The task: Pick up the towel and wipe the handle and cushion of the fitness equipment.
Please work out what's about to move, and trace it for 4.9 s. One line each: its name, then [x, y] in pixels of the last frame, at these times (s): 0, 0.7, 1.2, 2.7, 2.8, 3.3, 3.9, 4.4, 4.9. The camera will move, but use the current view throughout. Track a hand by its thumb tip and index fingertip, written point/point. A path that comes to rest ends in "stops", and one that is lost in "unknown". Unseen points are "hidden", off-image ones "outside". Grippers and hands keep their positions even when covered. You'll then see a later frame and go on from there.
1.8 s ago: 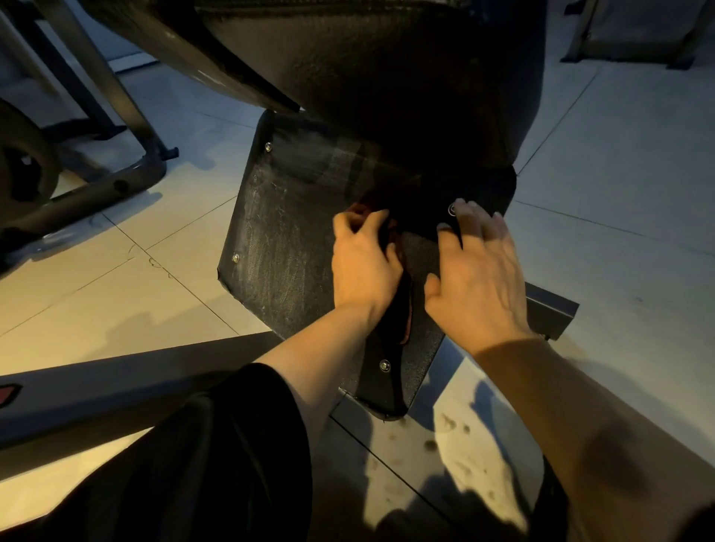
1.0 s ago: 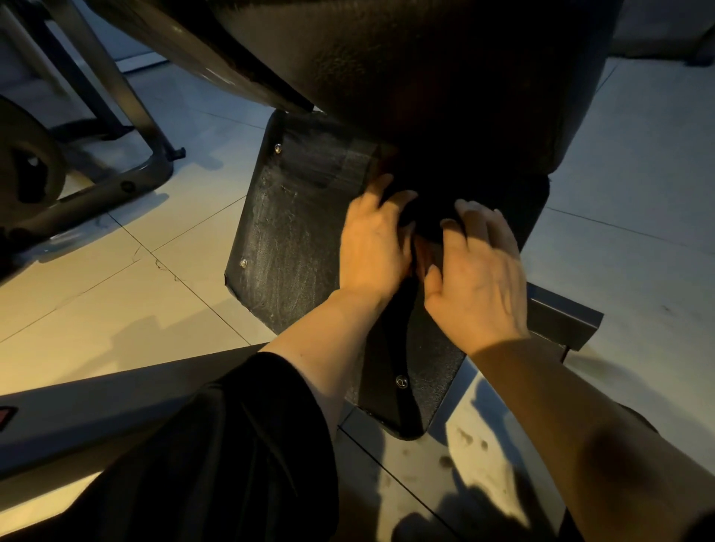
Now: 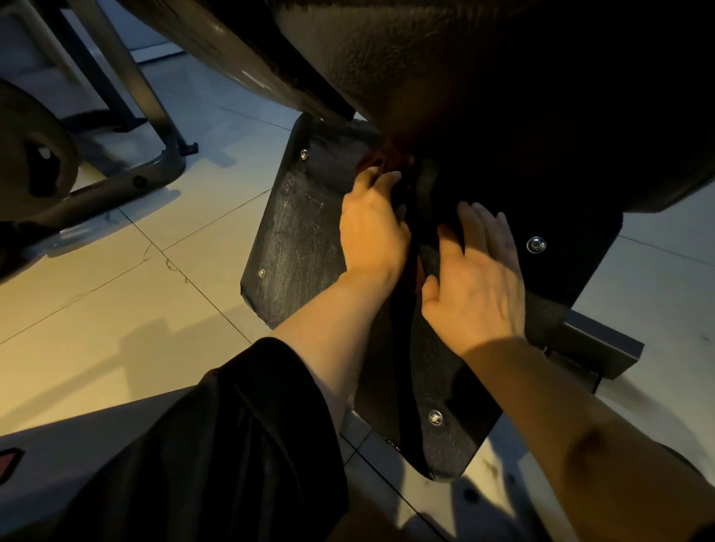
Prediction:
reddish-brown towel: [391, 190] [379, 168] [322, 182] [340, 174] [360, 173] [496, 232] [453, 236] [361, 223] [333, 215]
left hand: [393, 206]/[390, 168] [364, 198]/[370, 169] [320, 186]/[316, 164] [364, 177]/[363, 136] [380, 185]/[379, 142] [533, 268]/[568, 217] [446, 273]/[464, 225] [352, 247]/[360, 208] [311, 231]/[311, 199]
right hand: [435, 281]/[453, 225] [406, 262]/[420, 208] [395, 251]/[408, 199] [439, 281]/[446, 235] [452, 296]/[462, 245] [524, 323]/[550, 270] [455, 320]/[482, 255] [394, 304]/[408, 248] [360, 284]/[370, 235]

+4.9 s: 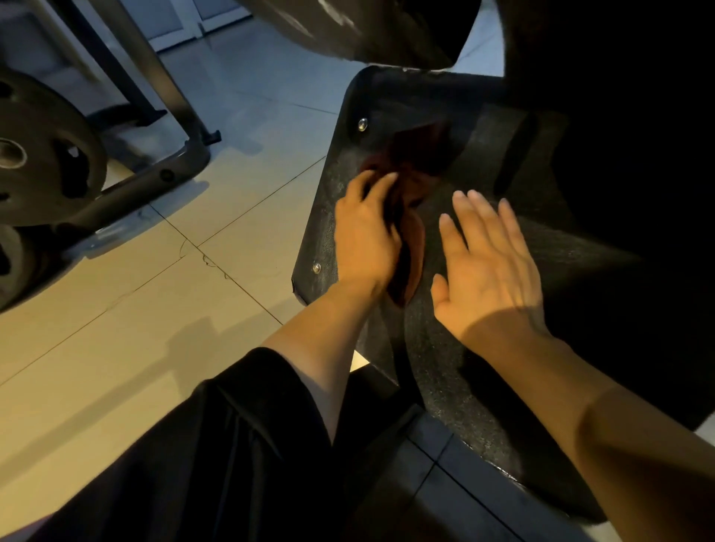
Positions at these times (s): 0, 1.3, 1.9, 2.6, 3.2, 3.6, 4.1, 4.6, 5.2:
reddish-brown towel: [404, 196] [488, 188] [533, 267] [463, 281] [385, 246] [349, 240] [351, 219] [344, 213] [355, 187]
left hand: [379, 216]/[376, 178] [506, 221]/[519, 161] [572, 310]/[578, 238] [440, 316]/[420, 256] [402, 289]/[392, 234] [368, 278]/[350, 229] [357, 258]/[333, 214] [365, 240]/[352, 189] [399, 196]/[391, 152]
right hand: [446, 278]/[458, 217] [540, 302]/[580, 230] [653, 373]/[698, 295] [530, 363]/[527, 291] [449, 307]/[442, 242] [420, 303]/[410, 242] [417, 298]/[408, 242] [423, 285]/[421, 225] [431, 296]/[430, 234]

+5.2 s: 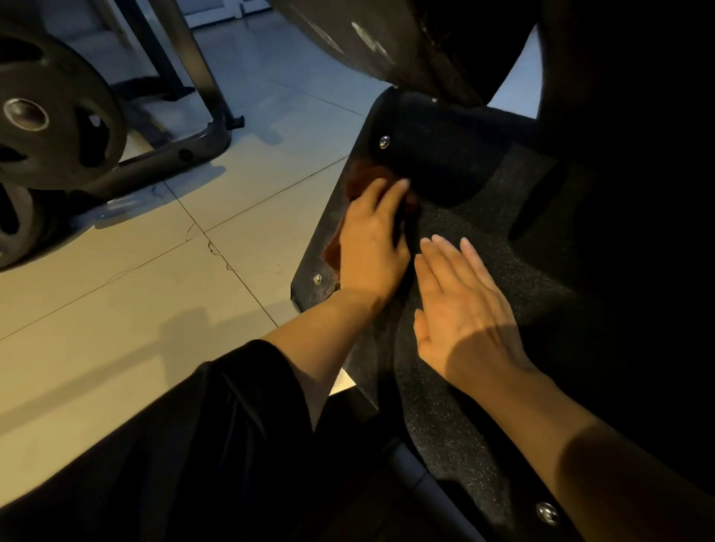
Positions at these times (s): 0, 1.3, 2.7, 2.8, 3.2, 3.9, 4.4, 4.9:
reddish-brown towel: [366, 207] [619, 296] [414, 236] [443, 241] [581, 348] [431, 320] [353, 290] [312, 280]
left hand: [409, 223]/[408, 177] [690, 340]/outside [440, 262]/[445, 221] [473, 279]/[483, 233] [641, 395]/[672, 336] [407, 375]/[418, 309] [360, 323]/[345, 273] [327, 308]/[307, 266]
right hand: [428, 329]/[437, 265] [641, 446]/[697, 362] [485, 351]/[512, 278] [508, 382]/[536, 308] [628, 480]/[656, 410] [444, 404]/[473, 326] [403, 365]/[418, 295] [403, 342]/[410, 277]

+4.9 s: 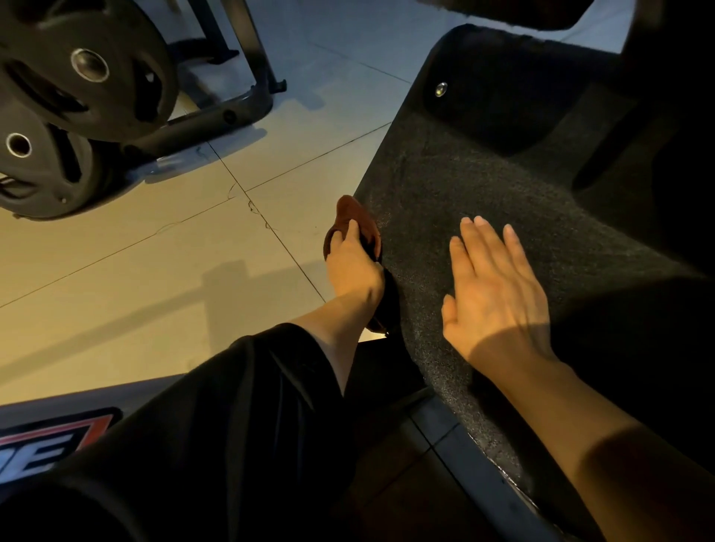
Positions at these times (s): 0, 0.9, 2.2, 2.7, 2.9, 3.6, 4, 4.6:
reddish-brown towel: [354, 232] [442, 148] [708, 293] [654, 274] [507, 236] [463, 239] [504, 162] [447, 147]
left hand: [367, 261]/[350, 218] [450, 176]/[450, 114] outside [568, 325]/[652, 272] [490, 299]/[518, 238] [444, 273]/[460, 227] [508, 213]/[527, 153] [440, 183]/[439, 140]
right hand: [445, 294]/[458, 229] [505, 259]/[533, 184] [687, 438]/outside [637, 406]/outside [589, 396]/[676, 327] [503, 336]/[546, 270] [502, 307]/[534, 242] [519, 306]/[560, 238]

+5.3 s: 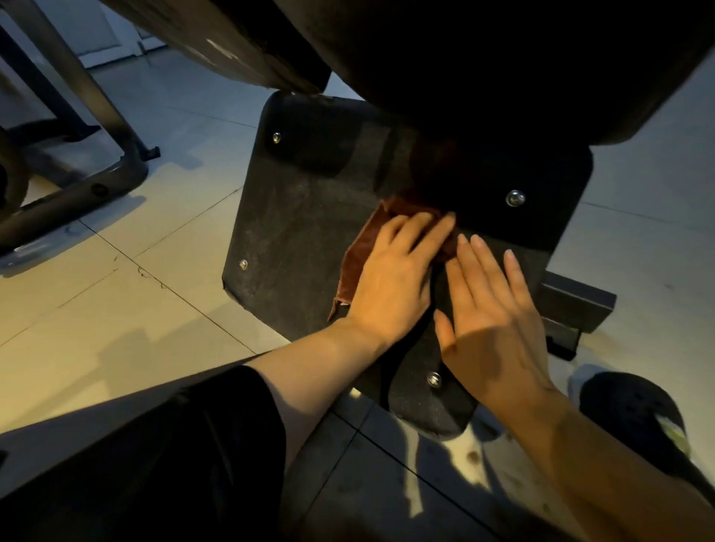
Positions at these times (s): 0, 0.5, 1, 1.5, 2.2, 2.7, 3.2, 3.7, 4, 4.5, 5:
reddish-brown towel: [397, 237] [503, 262] [532, 293] [454, 284] [386, 307] [366, 297] [366, 289] [336, 270] [359, 157] [344, 143] [348, 138]
left hand: [408, 264]/[429, 212] [469, 280]/[485, 221] [515, 329]/[509, 279] [406, 333]/[380, 290] [361, 330]/[342, 287] [337, 323]/[311, 287] [340, 311]/[320, 276] [314, 292]/[294, 262] [304, 266]/[283, 236] [312, 225]/[287, 198] [309, 244]/[286, 214]
right hand: [448, 306]/[462, 254] [493, 366]/[512, 309] [476, 369]/[493, 277] [434, 321]/[436, 248] [396, 325]/[358, 306] [378, 318]/[334, 289] [376, 316]/[336, 288] [341, 304]/[310, 282] [340, 205]/[333, 173] [335, 167]/[324, 130] [347, 158]/[336, 122]

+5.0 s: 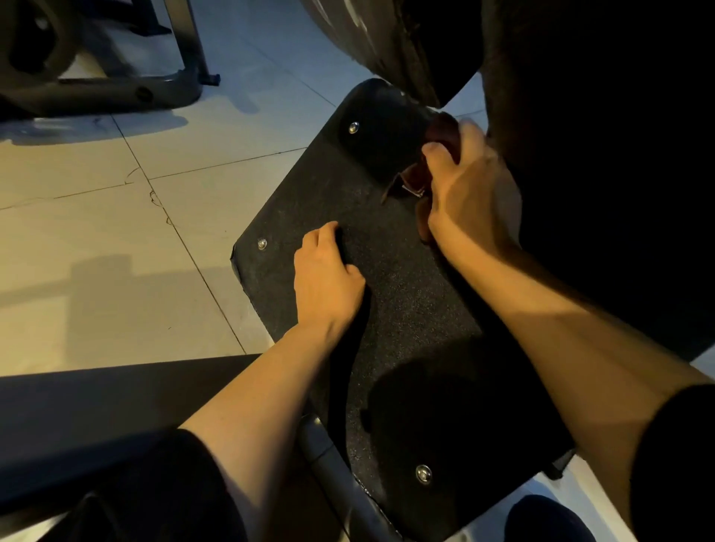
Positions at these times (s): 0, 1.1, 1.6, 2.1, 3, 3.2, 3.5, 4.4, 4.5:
reddish-brown towel: [438, 168] [437, 208] [452, 229] [424, 187] [420, 215] [387, 191] [405, 181] [484, 276] [467, 246]
left hand: [345, 260]/[333, 217] [389, 268]/[377, 220] [399, 272]/[384, 222] [398, 246]/[386, 195] [389, 268]/[378, 221] [368, 257]/[355, 210] [397, 257]/[382, 211] [430, 319]/[405, 261] [422, 307]/[397, 251]
right hand: [427, 189]/[432, 144] [427, 252]/[422, 206] [443, 251]/[432, 190] [409, 214]/[398, 163] [406, 247]/[395, 196] [376, 221]/[356, 172] [405, 205]/[391, 151] [481, 320]/[480, 260] [463, 286]/[461, 226]

